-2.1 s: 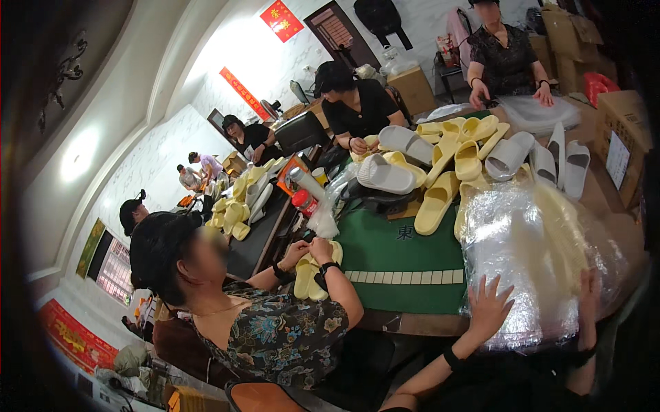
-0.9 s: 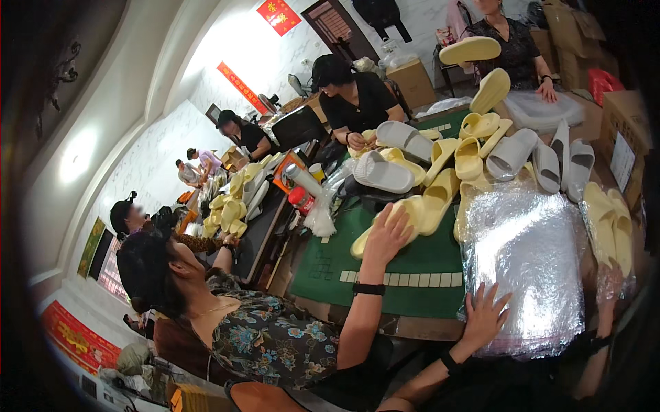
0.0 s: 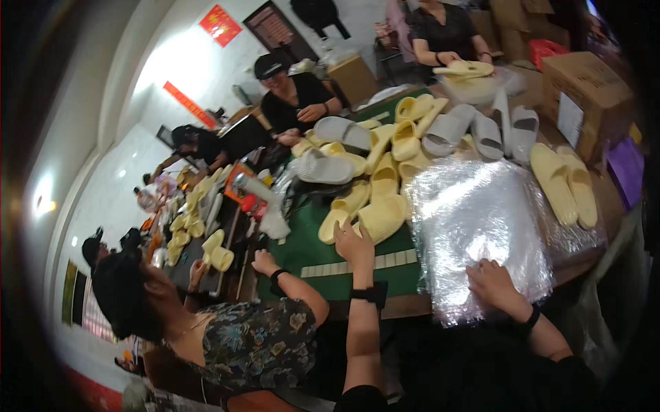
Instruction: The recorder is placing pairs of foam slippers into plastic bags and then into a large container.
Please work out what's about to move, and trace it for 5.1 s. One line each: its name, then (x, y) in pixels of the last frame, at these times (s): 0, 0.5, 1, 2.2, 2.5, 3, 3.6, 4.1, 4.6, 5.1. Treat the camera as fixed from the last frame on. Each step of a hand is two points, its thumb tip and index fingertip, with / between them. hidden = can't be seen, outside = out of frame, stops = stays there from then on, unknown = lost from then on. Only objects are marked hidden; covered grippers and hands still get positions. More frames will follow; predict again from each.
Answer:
pair of yellow foam slippers: (365, 216) (361, 214) (370, 220) (482, 204) (481, 204) (488, 195) (526, 189) (536, 281) (522, 263) (517, 246)
clear plastic bag: hidden hidden hidden hidden hidden hidden (469, 245) (466, 226) (462, 229) (462, 235)
left hand: (365, 227)/(349, 216) (364, 214)/(350, 208) (363, 228)/(361, 229) (478, 288)/(480, 272) (479, 287)/(484, 267) (481, 287)/(488, 265) (489, 273)/(485, 248) (472, 244)/(473, 240) (487, 237)/(483, 216) (510, 255)/(514, 236)
right hand: (474, 288)/(469, 270) (473, 285)/(471, 264) (474, 285)/(472, 265) (496, 268)/(490, 252) (481, 230)/(474, 214) (487, 204)/(489, 188) (501, 199)/(502, 187) (541, 252)/(541, 237) (530, 269)/(526, 245) (530, 249)/(525, 231)

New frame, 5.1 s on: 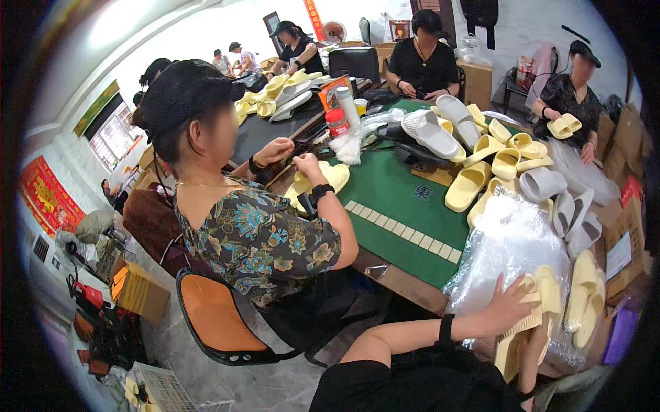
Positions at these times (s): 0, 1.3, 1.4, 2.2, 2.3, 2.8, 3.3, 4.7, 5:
pair of yellow foam slippers: (528, 314) (523, 271) (522, 271) (525, 283) (525, 285) (609, 254) (595, 273) stops
pair of yellow foam slippers: (475, 193) (475, 193) (475, 193) (475, 193) (475, 193) (475, 193) (475, 193) (448, 197) (456, 193)
clear plastic bag: (507, 270) (514, 284) (514, 284) (521, 294) (520, 294) (602, 268) (591, 286) stops
left hand: (526, 314)/(537, 302) (493, 318)/(508, 307) (493, 313)/(506, 304) (497, 353)/(512, 346) (496, 341)/(510, 327) (478, 313)/(484, 299) (480, 307)/(485, 296) (465, 191)/(465, 192) (476, 196)/(476, 194)
right hand: (533, 325)/(540, 308) (495, 326)/(502, 308) (490, 340)/(494, 323) (516, 328)/(509, 327) (517, 330)/(513, 328) (596, 296)/(596, 292) (496, 314)/(505, 297) (487, 311)/(498, 296) (484, 305)/(494, 290)

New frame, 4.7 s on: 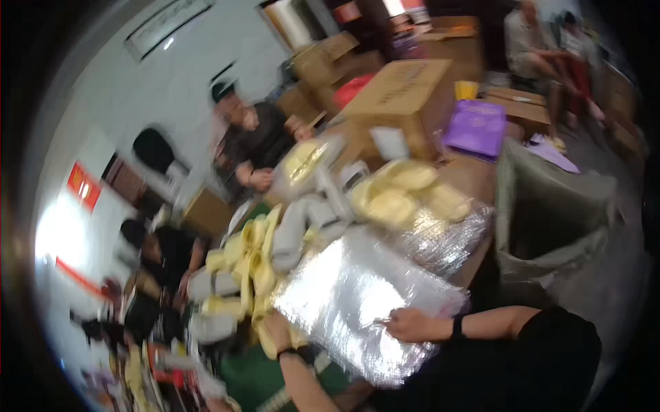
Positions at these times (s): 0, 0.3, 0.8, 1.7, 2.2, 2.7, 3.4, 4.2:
pair of yellow foam slippers: (276, 332) (270, 333) (237, 341) (362, 291) (355, 290) (356, 319) (434, 355) (440, 347)
clear plastic bag: hidden hidden hidden hidden hidden (353, 288) (361, 305) (367, 303)
left hand: (275, 314)/(277, 314) (277, 316)/(277, 313) (276, 335)/(273, 326) (400, 356)/(386, 343) (401, 356)/(391, 340) (402, 356)/(389, 343) (387, 349)/(376, 337) (373, 344)/(366, 332)
right hand: (391, 332)/(379, 321) (382, 338)/(371, 326) (384, 337)/(372, 325) (389, 341)/(390, 334) (343, 310)/(342, 295) (365, 323)/(361, 312) (440, 351)/(421, 353) (438, 343)/(431, 344)

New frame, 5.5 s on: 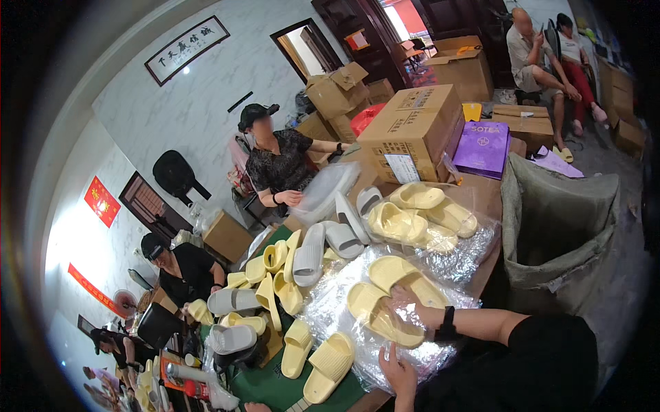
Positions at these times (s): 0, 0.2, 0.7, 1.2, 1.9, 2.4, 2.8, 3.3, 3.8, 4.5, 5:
pair of yellow foam slippers: (396, 301) (393, 304) (383, 299) (383, 299) (397, 310) (369, 200) (392, 203) stops
pair of yellow foam slippers: (315, 359) (315, 359) (315, 359) (315, 359) (315, 359) (315, 359) (310, 363) (315, 353) (291, 362) (407, 299) (403, 303)
clear plastic bag: (400, 311) (394, 314) (391, 310) (394, 308) (402, 320) (380, 211) (403, 207) stops
left hand: (404, 359)/(393, 344) (406, 360)/(393, 345) (405, 359)/(395, 342) (411, 352)/(401, 335) (437, 355)/(438, 340) (427, 354)/(408, 339) (359, 365)/(341, 356) (318, 351)/(306, 345) (288, 365)/(283, 364) (358, 328)/(329, 324) (345, 332)/(330, 338)
right hand: (390, 312)/(385, 302) (399, 328)/(394, 318) (420, 344)/(408, 334) (438, 328)/(435, 319) (428, 323)/(418, 311) (401, 222)/(395, 215) (420, 278)/(417, 270) (415, 351)/(401, 339) (414, 353)/(399, 341) (440, 290)/(439, 285) (398, 318)/(393, 301)

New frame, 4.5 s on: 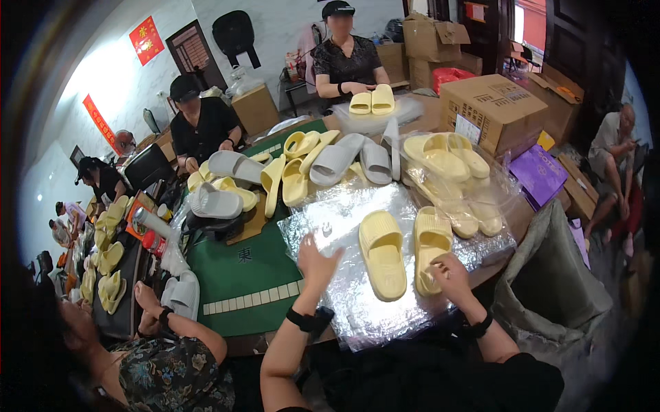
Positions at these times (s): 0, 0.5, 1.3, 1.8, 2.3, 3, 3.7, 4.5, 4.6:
pair of yellow foam slippers: (407, 252) (399, 253) (358, 258) stops
clear plastic bag: (356, 263) (349, 262) (331, 272) (332, 268) stops
left hand: (345, 252)/(319, 232) (327, 249)/(309, 246) (305, 258)/(299, 254) (303, 262)/(296, 257) (299, 265)/(292, 261) (298, 263)/(288, 261) (297, 264)/(287, 261) (299, 262)/(293, 256) (295, 263)/(290, 257)
right hand: (437, 264)/(438, 259) (384, 265)/(388, 246) (355, 278)/(357, 254) (353, 280)/(355, 255) (351, 282)/(352, 258) (350, 282)/(350, 258) (347, 282)/(347, 259) (343, 278)/(345, 254) (341, 273)/(342, 252)

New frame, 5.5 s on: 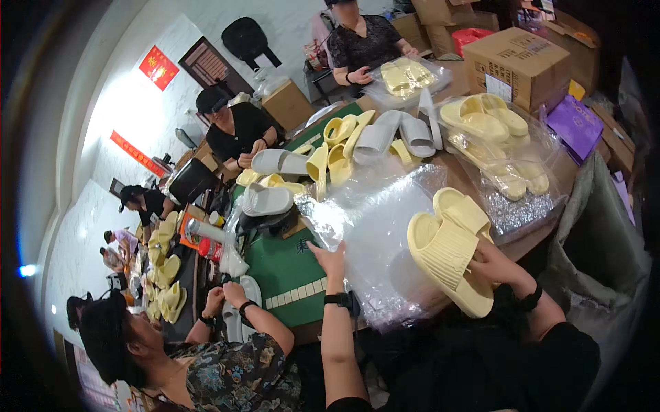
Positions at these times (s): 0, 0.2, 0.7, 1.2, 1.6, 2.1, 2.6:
pair of yellow foam slippers: (451, 247) (462, 246) (454, 300) (457, 281) (443, 253) (418, 230) (430, 234)
clear plastic bag: (373, 235) (386, 236) (398, 227) (400, 227) (405, 233) (409, 234) (416, 231)
left hand: (349, 240)/(327, 236) (381, 266)/(371, 248) (418, 293)/(408, 267) (393, 271)/(389, 256) (422, 279)/(427, 260) (434, 290)/(440, 272) (430, 285)/(437, 273)
right hand: (472, 261)/(464, 237) (474, 259)/(465, 237) (476, 308)/(454, 301) (459, 290)/(452, 286) (435, 265)/(442, 257) (424, 265)/(416, 248) (449, 282)/(439, 248)

